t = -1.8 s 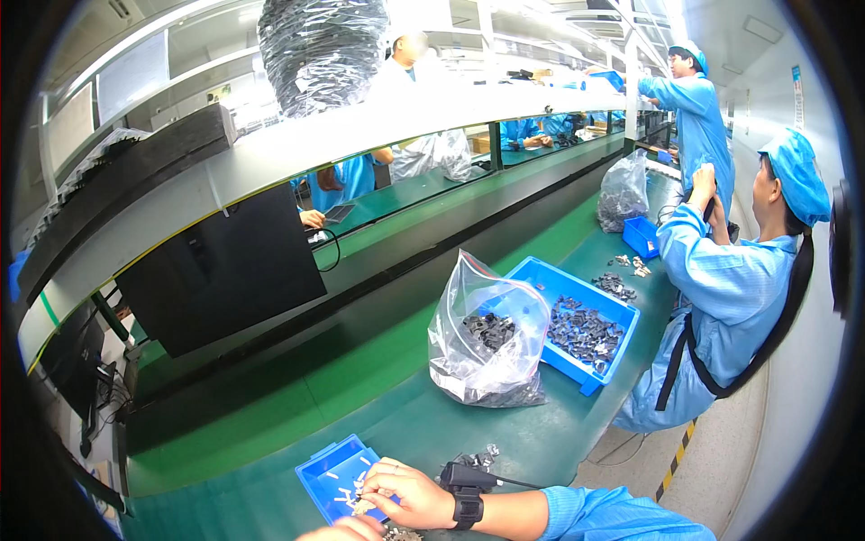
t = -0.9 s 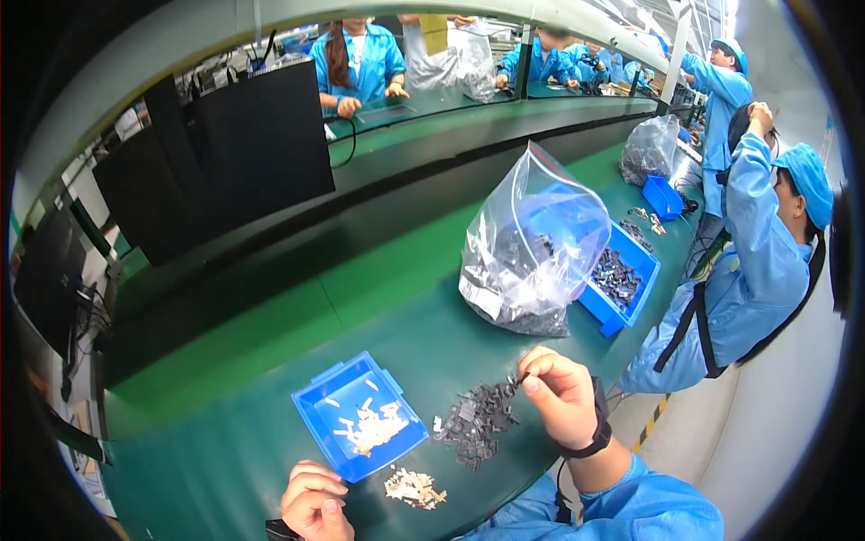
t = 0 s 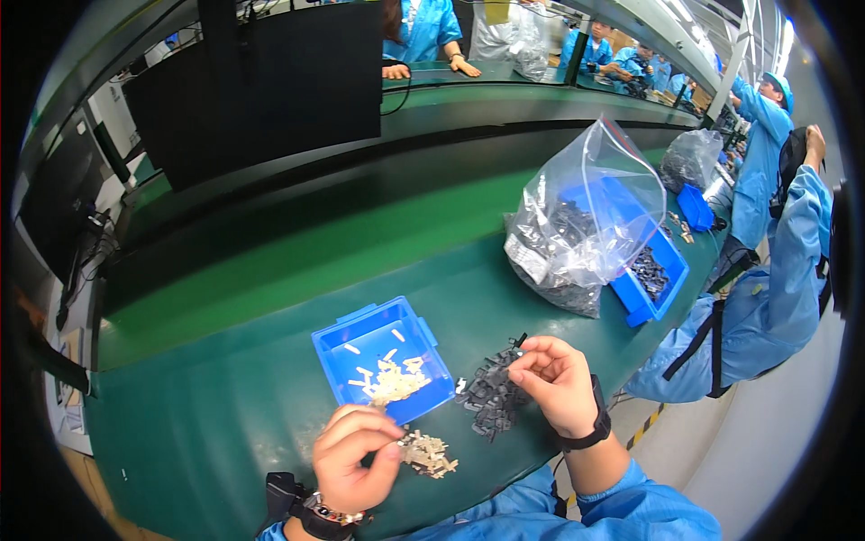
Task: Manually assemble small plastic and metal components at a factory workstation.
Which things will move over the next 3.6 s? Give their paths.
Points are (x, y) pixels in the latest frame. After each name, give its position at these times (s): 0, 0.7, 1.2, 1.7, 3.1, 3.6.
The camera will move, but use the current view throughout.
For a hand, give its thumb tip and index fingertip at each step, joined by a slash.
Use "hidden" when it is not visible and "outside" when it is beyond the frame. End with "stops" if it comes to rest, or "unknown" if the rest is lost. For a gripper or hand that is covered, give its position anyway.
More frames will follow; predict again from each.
small black plastic housing: (515, 361) (383, 397) (363, 372) (362, 373) (388, 411) (395, 413)
left hand: (398, 442)/(394, 444) (391, 416)/(380, 398) (366, 415)/(365, 411) (368, 418)/(363, 409) (372, 419)/(372, 415) (379, 421)/(381, 420)
right hand: (514, 374)/(519, 344) (402, 403)/(392, 368) (373, 412)/(365, 373) (371, 411)/(366, 376) (405, 418)/(408, 411) (406, 417)/(406, 415)

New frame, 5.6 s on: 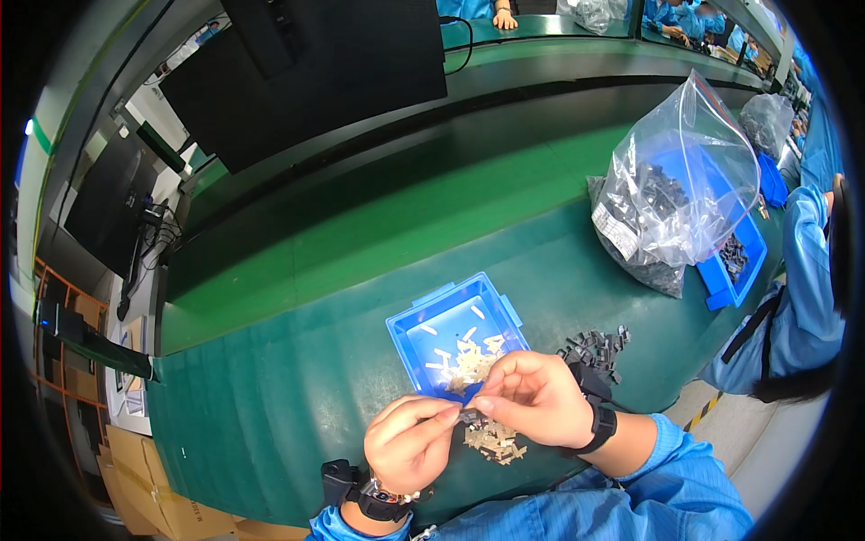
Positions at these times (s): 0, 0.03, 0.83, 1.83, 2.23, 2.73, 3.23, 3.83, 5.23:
small black plastic housing: (470, 415) (470, 415) (472, 416) (461, 432) (474, 436) (734, 251) hidden hidden hidden
right hand: (480, 413)/(487, 394) (481, 411)/(485, 393) (482, 408)/(477, 387) (472, 446)/(454, 427) (482, 437)/(478, 420) (736, 256)/(740, 251) (704, 290)/(713, 269) (506, 433)/(502, 425) (477, 424)/(458, 411)

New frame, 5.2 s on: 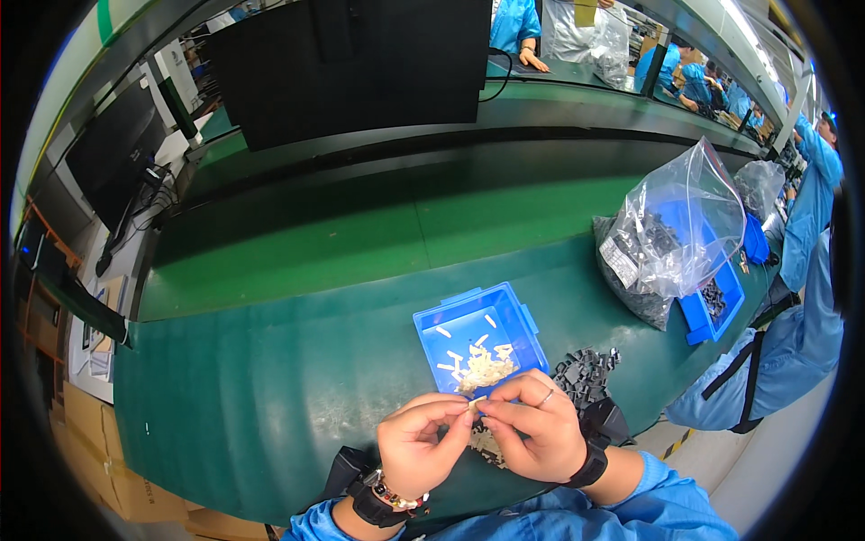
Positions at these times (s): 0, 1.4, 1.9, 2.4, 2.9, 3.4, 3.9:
left hand: (467, 417)/(464, 404) (455, 401)/(452, 396) (464, 406)/(454, 404) (472, 409)/(470, 400) stops
right hand: (491, 422)/(480, 405) (503, 387)/(496, 375) (491, 408)/(485, 397) (493, 413)/(487, 401) (492, 415)/(486, 403) (498, 417)/(493, 409) (496, 420)/(489, 411)

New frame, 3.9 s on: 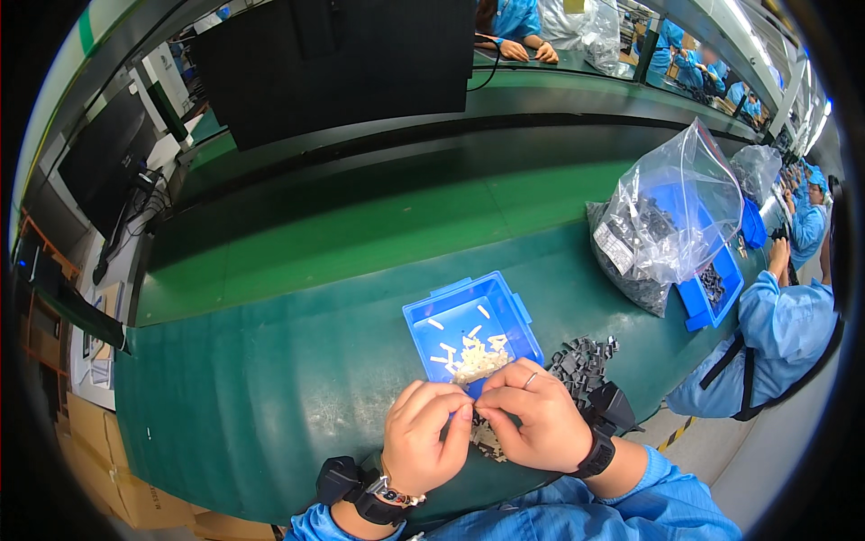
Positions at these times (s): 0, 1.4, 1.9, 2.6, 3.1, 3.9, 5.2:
small metal strip with adhesive backing: (474, 404) (471, 404) (461, 395) (476, 427) (476, 432) (482, 430) (511, 447)
left hand: (466, 407)/(465, 402) (460, 406)/(461, 406) (450, 397)/(453, 398) (469, 430)/(473, 437) (472, 437)/(476, 433) (480, 436)/(473, 425) (506, 458)/(509, 431)
right hand: (491, 413)/(483, 404) (491, 415)/(483, 406) (492, 408)/(490, 402) (520, 432)/(500, 429) (507, 435)/(509, 424) (537, 416)/(541, 410) (533, 437)/(509, 388)

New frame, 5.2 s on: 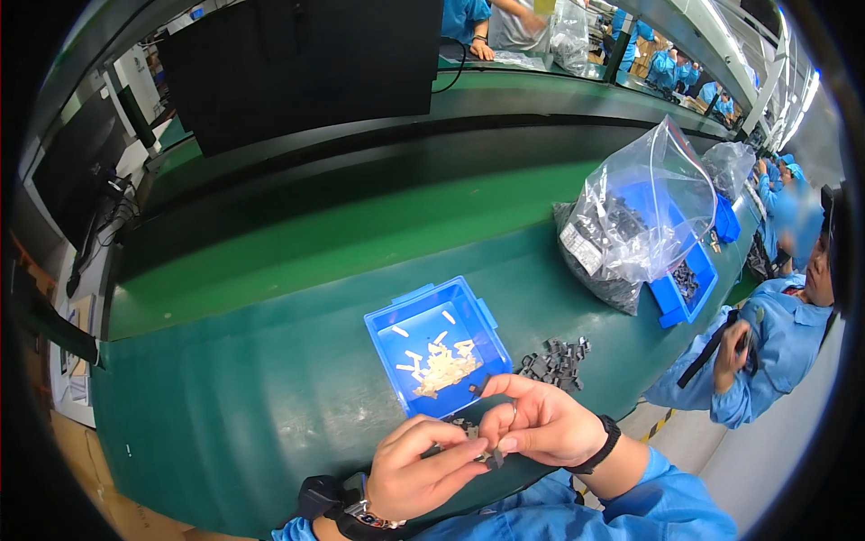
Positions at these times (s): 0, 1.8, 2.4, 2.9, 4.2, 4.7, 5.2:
small black plastic housing: (493, 456) (467, 432) (468, 435) (472, 425) (469, 430) stops
small metal strip with adhesive backing: (484, 454) (458, 436) (459, 437) (471, 435) (470, 437) stops
left hand: (480, 465)/(480, 439) (447, 441)/(451, 435) (448, 443)/(451, 437) (463, 447)/(466, 437) stops
right hand: (505, 444)/(478, 395) (483, 438)/(483, 433) (485, 440)/(485, 435) (488, 437)/(498, 429) (485, 431)/(491, 423) (484, 434)/(488, 428) (481, 438)/(484, 430)

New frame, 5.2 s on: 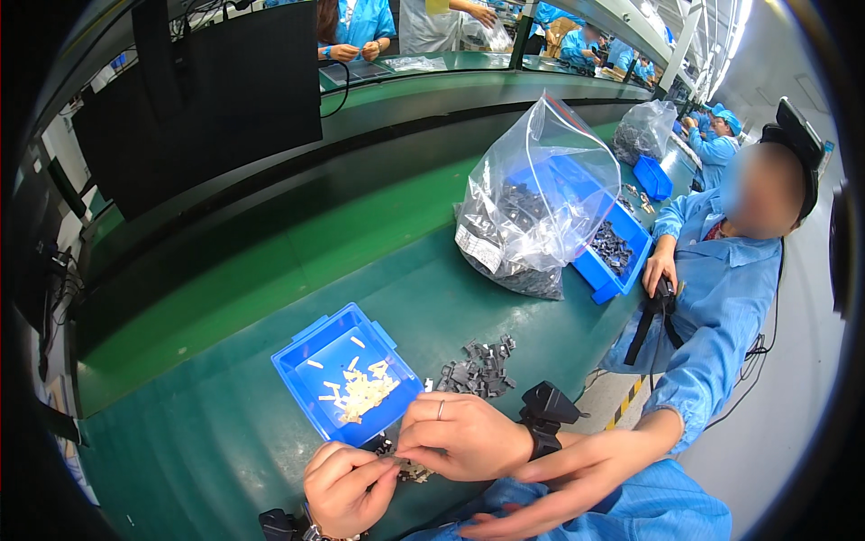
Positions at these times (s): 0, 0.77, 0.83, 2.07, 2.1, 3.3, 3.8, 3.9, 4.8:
small black plastic housing: (393, 456) (395, 458) (395, 458) (381, 459) (380, 456) (388, 460) (616, 254) hidden hidden
left hand: (391, 467)/(388, 463) (394, 467)/(388, 465) (392, 466)/(388, 465) (388, 467)/(376, 454) (387, 466)/(374, 451) (379, 460)/(374, 455) (343, 451)/(336, 450) (350, 451)/(341, 447) (554, 447)/(551, 441)
right hand: (407, 457)/(406, 449) (408, 460)/(406, 452) (408, 460)/(406, 452) (399, 461)/(395, 453) (398, 461)/(394, 453) (400, 475)/(384, 457) (617, 258)/(621, 248) (620, 256)/(624, 244) (538, 295)/(541, 275)

